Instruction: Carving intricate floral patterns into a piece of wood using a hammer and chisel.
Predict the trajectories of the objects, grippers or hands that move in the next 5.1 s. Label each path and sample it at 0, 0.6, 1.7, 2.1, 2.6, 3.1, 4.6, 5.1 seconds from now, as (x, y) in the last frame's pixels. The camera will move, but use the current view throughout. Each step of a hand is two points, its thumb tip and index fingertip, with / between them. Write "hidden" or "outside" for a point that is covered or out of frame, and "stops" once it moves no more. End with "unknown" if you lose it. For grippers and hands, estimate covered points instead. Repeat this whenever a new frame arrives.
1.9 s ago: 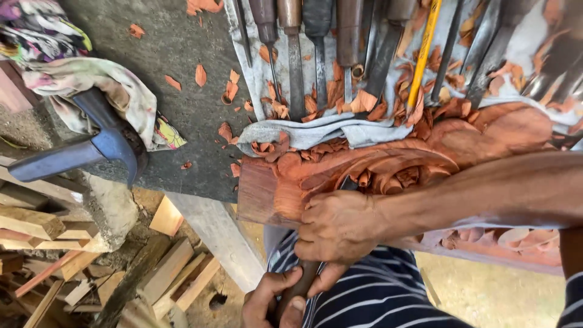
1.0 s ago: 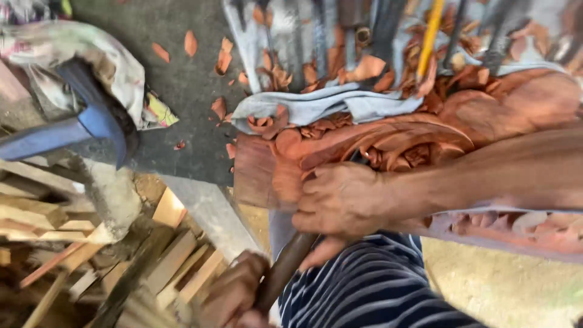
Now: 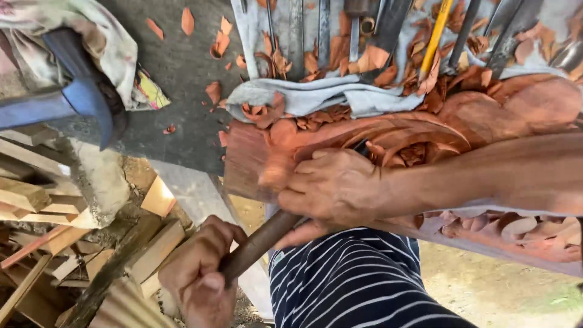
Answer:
wide gouge with thick brown wooden handle: (281, 225) (313, 249) (287, 227) (296, 242) (280, 193) (297, 259) (309, 252) (278, 219)
left hand: (214, 288)/(219, 285) (300, 277)/(299, 257) (263, 260)/(270, 240) (276, 269)/(276, 250) (255, 226)/(272, 204) (269, 292)/(277, 260) unknown
right hand: (286, 255)/(306, 207) (324, 279)/(317, 230) (283, 260)/(296, 217) (296, 271)/(303, 225) (266, 226)/(300, 185) (296, 291)/(303, 240) (317, 284)/(315, 230) (283, 245)/(311, 199)

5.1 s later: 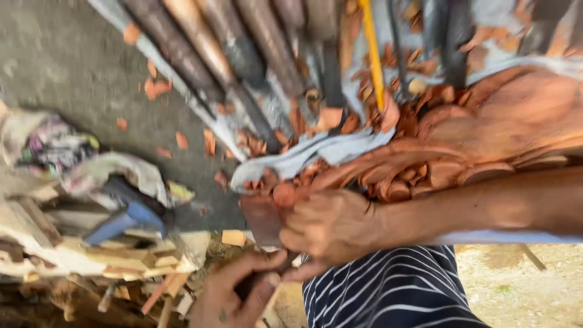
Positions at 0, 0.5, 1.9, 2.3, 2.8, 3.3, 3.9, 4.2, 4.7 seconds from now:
wide gouge with thick brown wooden handle: (290, 258) (320, 277) (316, 320) (333, 320) (363, 322) (425, 318) (378, 321) (371, 317) (416, 304)
left hand: (277, 280)/(282, 262) (308, 308)/(304, 284) outside/(316, 325) (303, 307)/(309, 283) (361, 287)/(367, 233) (361, 266)/(349, 216) (367, 275)/(364, 229) (370, 277)/(370, 232) (359, 276)/(341, 246)
right hand: (291, 285)/(309, 237) (328, 310)/(321, 257) outside/(337, 304) outside/(334, 325) outside/(371, 324) outside/(440, 322) outside/(385, 327) outside/(374, 325) outside/(434, 311)

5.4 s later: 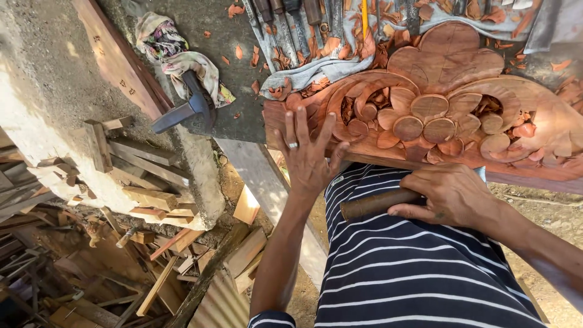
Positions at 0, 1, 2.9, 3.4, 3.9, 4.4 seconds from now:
wide gouge with thick brown wooden handle: (399, 198) outside outside stops
narrow chisel with dark wooden handle: hidden hidden hidden (434, 89) (333, 101) (365, 89)
left hand: (348, 145)/(333, 117) (234, 87)/(233, 78) (273, 84)/(253, 51) (236, 49)/(253, 41) (328, 112)/(338, 99) (364, 99)/(359, 96)
right hand: (391, 215)/(407, 191) outside outside (419, 94)/(422, 75) (322, 143)/(336, 65) (376, 80)/(364, 88)

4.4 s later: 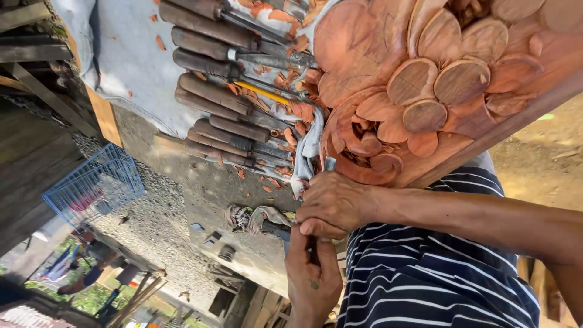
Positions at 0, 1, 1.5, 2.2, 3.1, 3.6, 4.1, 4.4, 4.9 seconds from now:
narrow chisel with dark wooden handle: (315, 228) (308, 228) (282, 188) (307, 231) (313, 264) (307, 239) (289, 202) (318, 252) (320, 235)
left hand: (324, 232)/(321, 228) (310, 239)/(313, 238) (290, 200)/(295, 195) (312, 237)/(316, 234) (320, 270)/(315, 268) (313, 244)/(313, 248) (293, 211)/(291, 211) (325, 259)/(326, 255) (329, 240)/(327, 233)
right hand: (303, 232)/(319, 221) (294, 236)/(311, 224) (282, 183)/(297, 183) (296, 233)/(319, 221) (305, 265)/(319, 248) (296, 242)/(318, 227) (286, 200)/(305, 200) (315, 257)/(321, 238) (308, 232)/(329, 225)

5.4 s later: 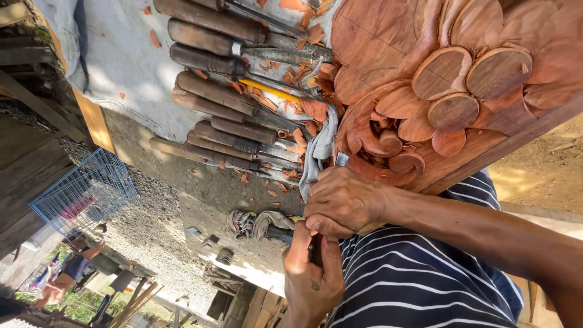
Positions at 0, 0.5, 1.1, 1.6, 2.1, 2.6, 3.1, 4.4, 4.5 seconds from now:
narrow chisel with dark wooden handle: (321, 228) (315, 216) (326, 231) (306, 211) (326, 246) (327, 239) (308, 201) (397, 262) (396, 256)
left hand: (328, 232)/(324, 235) (323, 230)/(325, 219) (333, 238)/(328, 240) (310, 222)/(316, 219) (338, 260)/(331, 257) (338, 244)/(332, 244) (315, 218)/(318, 212) (412, 275)/(399, 246) (411, 263)/(403, 245)
right hand: (309, 224)/(327, 220) (304, 210)/(314, 210) (318, 226)/(330, 219) (308, 197)/(316, 199) (323, 240)/(329, 231) (318, 234)/(331, 226) (309, 202)/(317, 194) (388, 280)/(373, 251) (386, 276)/(396, 250)

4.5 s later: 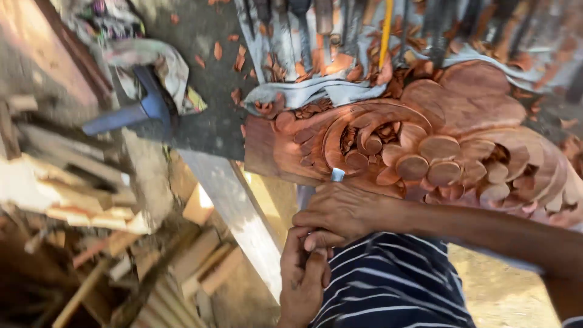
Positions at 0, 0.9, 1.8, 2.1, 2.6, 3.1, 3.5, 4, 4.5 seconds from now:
narrow chisel with dark wooden handle: (315, 235) (322, 232) (317, 224) (308, 207) (316, 223) (316, 220) (315, 216) (305, 226) (312, 226)
left hand: (323, 246)/(324, 230) (329, 232)/(330, 229) (305, 235)/(305, 244) (300, 226)/(299, 235) (323, 231)/(324, 228) (323, 222)/(324, 226) (320, 217)/(320, 217) (308, 230)/(307, 234) (319, 227)/(319, 235)
right hand: (310, 250)/(311, 229) (306, 232)/(323, 223) (298, 212)/(314, 208) (298, 194)/(308, 192) (303, 215)/(325, 208) (305, 217)/(324, 210) (306, 216)/(322, 206) (308, 237)/(308, 218) (305, 222)/(324, 214)

